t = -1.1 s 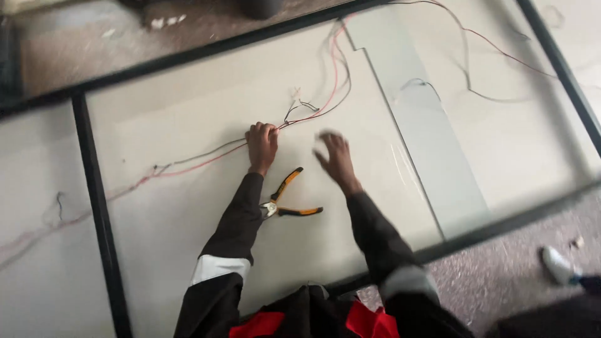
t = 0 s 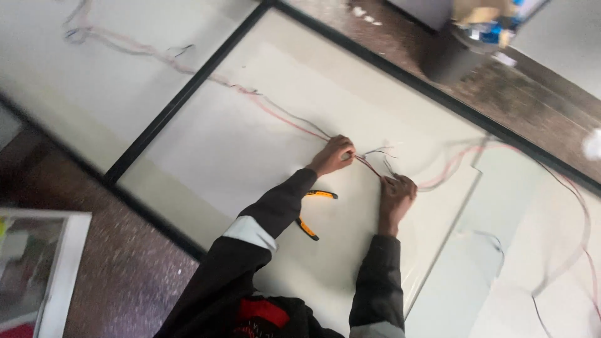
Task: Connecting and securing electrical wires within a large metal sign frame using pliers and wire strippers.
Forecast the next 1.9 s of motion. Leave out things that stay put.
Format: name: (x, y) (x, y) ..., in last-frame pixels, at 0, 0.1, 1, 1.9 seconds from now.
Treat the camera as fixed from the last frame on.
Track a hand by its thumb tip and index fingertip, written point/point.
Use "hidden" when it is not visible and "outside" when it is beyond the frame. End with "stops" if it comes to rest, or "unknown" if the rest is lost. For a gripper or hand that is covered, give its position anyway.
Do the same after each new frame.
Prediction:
orange and black pliers: (308, 210) (308, 210) (308, 210) (323, 247)
red and black wires: (361, 160) (367, 163) (371, 174) (359, 172)
left hand: (356, 158)/(356, 156) (359, 158)/(362, 157) (363, 173)/(361, 173) (353, 172)/(356, 170)
right hand: (384, 178)/(389, 178) (390, 179)/(396, 177) (389, 185)/(396, 183) (320, 259)/(333, 253)

